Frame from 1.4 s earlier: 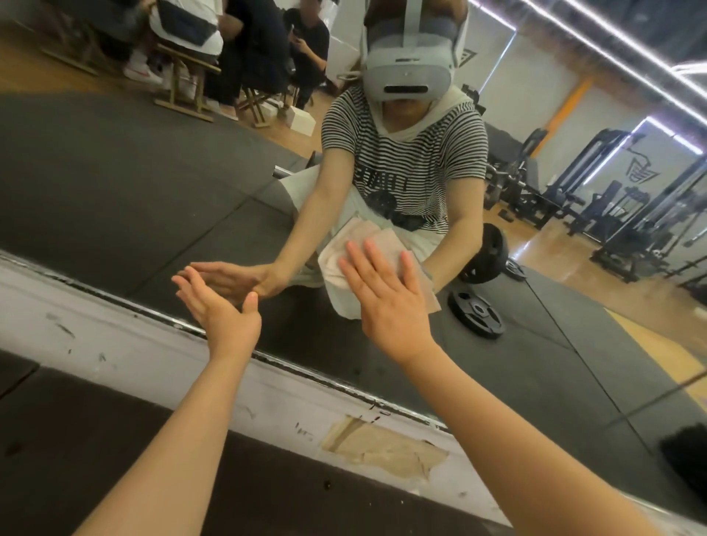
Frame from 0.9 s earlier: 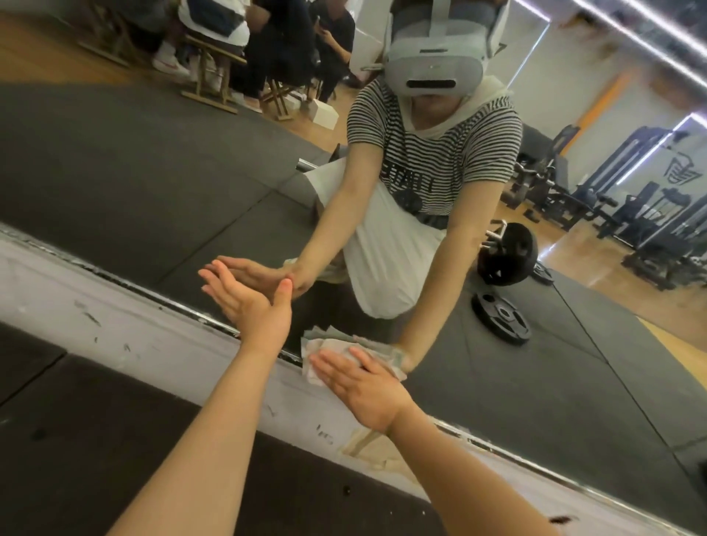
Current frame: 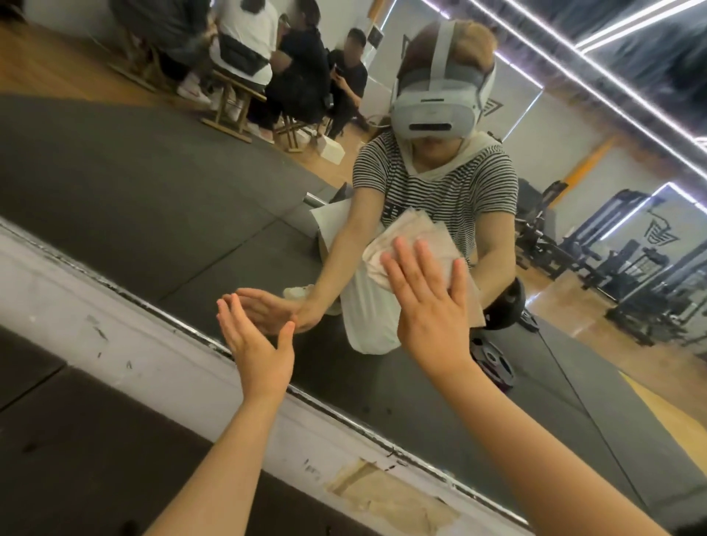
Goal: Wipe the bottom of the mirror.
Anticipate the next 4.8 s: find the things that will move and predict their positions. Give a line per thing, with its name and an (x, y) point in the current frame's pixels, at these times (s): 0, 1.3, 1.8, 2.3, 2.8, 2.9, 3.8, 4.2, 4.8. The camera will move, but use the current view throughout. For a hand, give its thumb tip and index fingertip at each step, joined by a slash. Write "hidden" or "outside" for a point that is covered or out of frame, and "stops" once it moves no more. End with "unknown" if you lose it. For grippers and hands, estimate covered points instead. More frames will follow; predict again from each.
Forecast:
folded white paper towel: (423, 269) (361, 284) (321, 314) (296, 355) (354, 242) (351, 242) (291, 334) (340, 218) (275, 319)
left hand: (292, 321)/(229, 291) (277, 343)/(240, 310) (260, 364)/(220, 306) (261, 382)/(198, 329) (262, 364)/(193, 327) (258, 357)/(191, 327) (257, 365)/(192, 328) (266, 346)/(191, 310) (261, 353)/(191, 311)
right hand: (408, 283)/(394, 244) (356, 303)/(336, 258) (311, 341)/(297, 298) (293, 385)/(272, 344) (349, 269)/(339, 224) (343, 275)/(337, 224) (285, 359)/(267, 328) (328, 241)/(316, 193) (272, 348)/(251, 309)

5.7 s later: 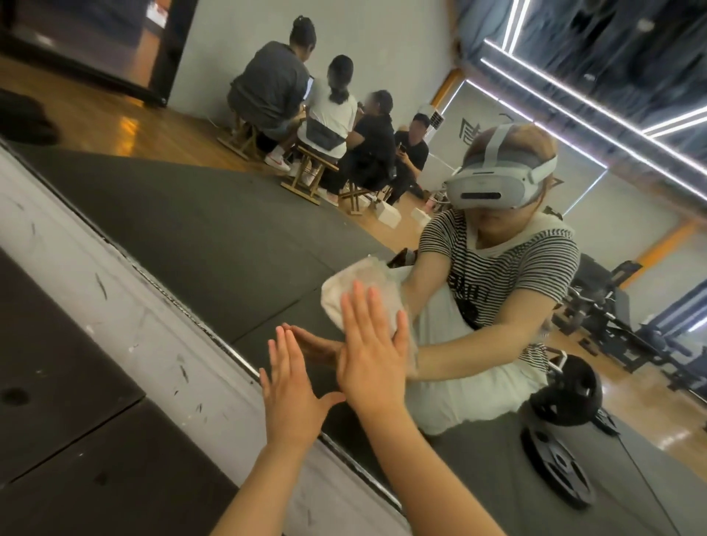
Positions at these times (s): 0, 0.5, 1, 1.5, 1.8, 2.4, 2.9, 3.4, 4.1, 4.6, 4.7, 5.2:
folded white paper towel: (367, 309) (313, 398) (369, 287) (380, 272) (374, 282) (371, 291) (365, 294) (309, 370) (333, 320) (312, 322) (293, 365) (315, 409)
left hand: (343, 384)/(279, 328) (301, 419)/(258, 369) (310, 427)/(260, 368) (298, 398)/(235, 336) (278, 403)/(238, 334) (262, 374)/(263, 293) (237, 334)/(255, 261) (251, 306)/(264, 234) (245, 301)/(267, 237) stops
right hand: (353, 339)/(350, 291) (301, 449)/(293, 396) (362, 317)/(354, 274) (364, 301)/(359, 255) (360, 313)/(354, 259) (349, 316)/(352, 259) (345, 313)/(348, 261) (307, 410)/(292, 346) (330, 348)/(318, 293) (309, 350)/(303, 296) (284, 390)/(274, 339) (311, 463)/(299, 392)

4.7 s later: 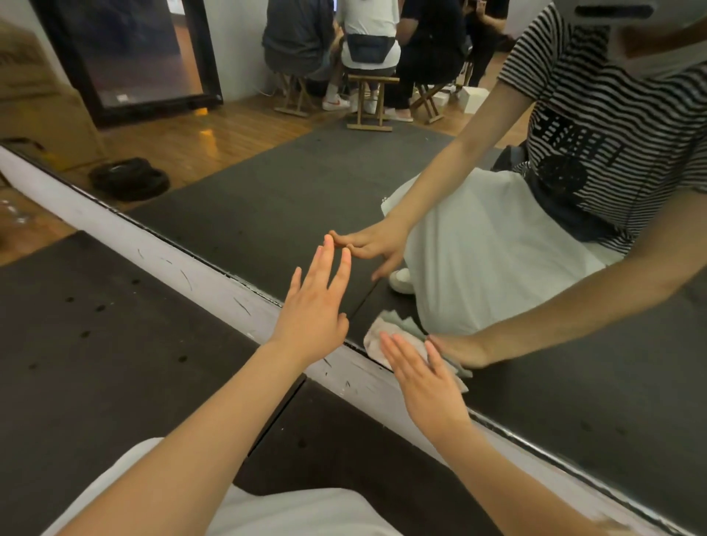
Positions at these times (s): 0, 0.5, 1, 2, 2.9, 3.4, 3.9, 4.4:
folded white paper towel: (411, 354) (446, 382) (399, 333) (402, 254) (385, 350) (380, 226) (360, 241) (363, 335)
left hand: (346, 309)/(342, 244) (342, 308)/(342, 243) (330, 315)/(331, 253) (335, 264)/(290, 226) (311, 281)/(298, 253) (310, 283)/(300, 253) (310, 286)/(299, 255) (305, 287)/(301, 257)
right hand: (410, 376)/(385, 336) (457, 431)/(426, 371) (385, 352)/(366, 309) (397, 283)/(372, 243) (380, 368)/(355, 332) (384, 246)/(358, 202) (346, 261)/(337, 211) (356, 354)/(335, 322)

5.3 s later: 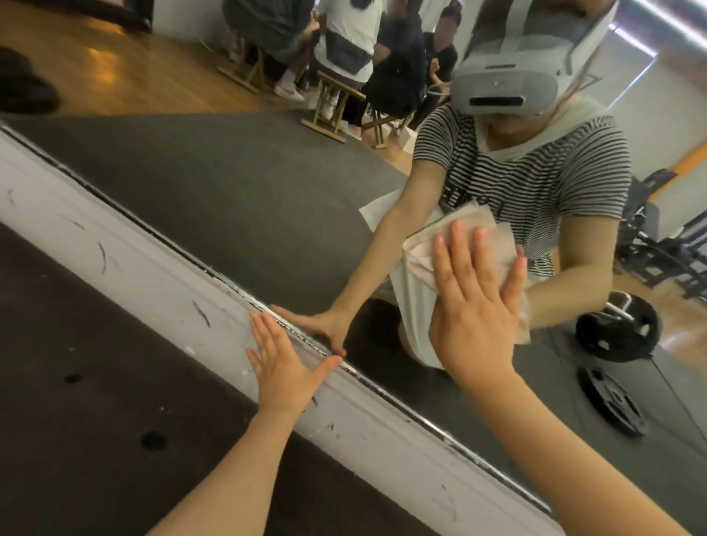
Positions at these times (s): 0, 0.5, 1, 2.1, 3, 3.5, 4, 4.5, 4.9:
folded white paper towel: (466, 265) (369, 357) (440, 188) (323, 344) (309, 357) (300, 362) (300, 365) (303, 365) (322, 352)
left hand: (341, 352)/(260, 307) (325, 352)/(257, 309) (326, 351)/(256, 309) (281, 350)/(253, 300) (243, 354)/(263, 292) (238, 354)/(263, 293) (231, 353)/(266, 295) (233, 342)/(270, 292) (236, 328)/(275, 288)
right hand: (452, 289)/(449, 227) (361, 378)/(340, 337) (440, 228)/(429, 156) (292, 381)/(292, 323) (282, 400)/(277, 337) (273, 408)/(273, 340) (276, 400)/(275, 333) (284, 401)/(276, 334) (314, 387)/(293, 321)

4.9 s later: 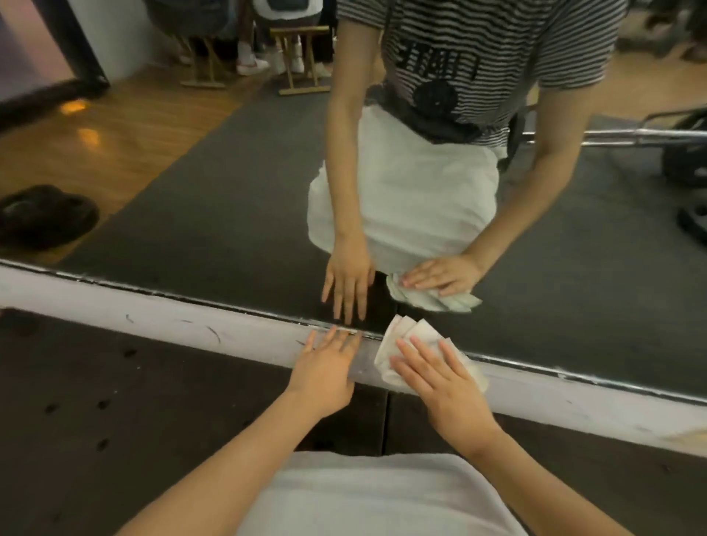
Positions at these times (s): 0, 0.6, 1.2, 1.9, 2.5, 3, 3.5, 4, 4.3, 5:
folded white paper towel: (425, 357) (464, 140) (397, 332) (434, 160) (379, 321) (375, 293) (424, 93) (338, 263) (331, 312) (329, 301)
left hand: (349, 365)/(361, 318) (300, 126)/(353, 66) (315, 150)/(365, 99) (317, 143)/(362, 84) (317, 145)/(366, 92) (318, 157)/(369, 108) (317, 158)/(365, 104) (318, 158)/(368, 98) (319, 156)/(366, 99) (320, 149)/(368, 96)
right hand: (431, 384)/(392, 346) (439, 172)/(419, 110) (402, 344)/(370, 314) (409, 181)/(406, 118) (381, 327)/(346, 303) (378, 303)/(342, 276) (396, 125)/(375, 40) (330, 278)/(305, 244) (336, 322)/(310, 296) (340, 317)/(308, 292)

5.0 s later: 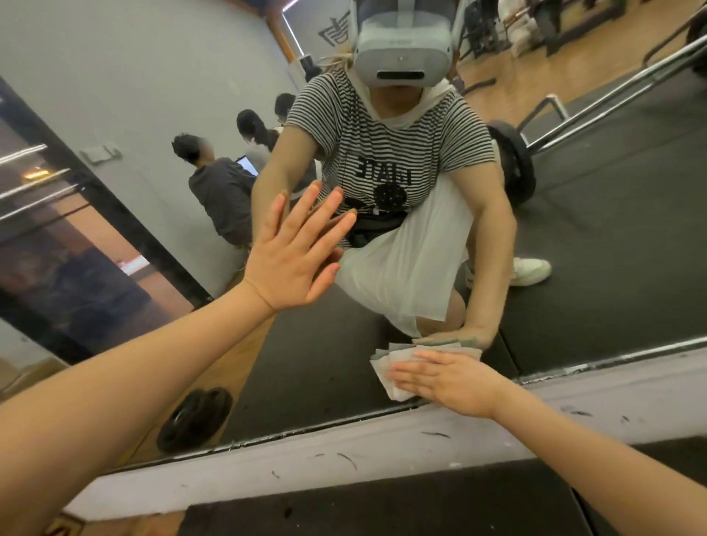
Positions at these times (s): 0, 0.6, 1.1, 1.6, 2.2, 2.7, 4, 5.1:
folded white paper towel: (423, 370) (387, 228) (381, 207) (348, 213) (398, 402) (406, 401) (346, 312) (407, 385)
left hand: (340, 249)/(351, 200) (339, 257)/(345, 200) (252, 275)/(248, 224) (233, 273)/(216, 224) (233, 275)/(214, 226) (233, 274)/(212, 225) (233, 276)/(214, 225) (231, 275)/(211, 229)
right hand: (443, 383)/(399, 370) (376, 245)/(346, 212) (375, 239)/(343, 198) (336, 243)/(310, 208) (433, 435)/(387, 412) (414, 415)/(373, 409) (349, 333)/(312, 310) (440, 439)/(385, 395)

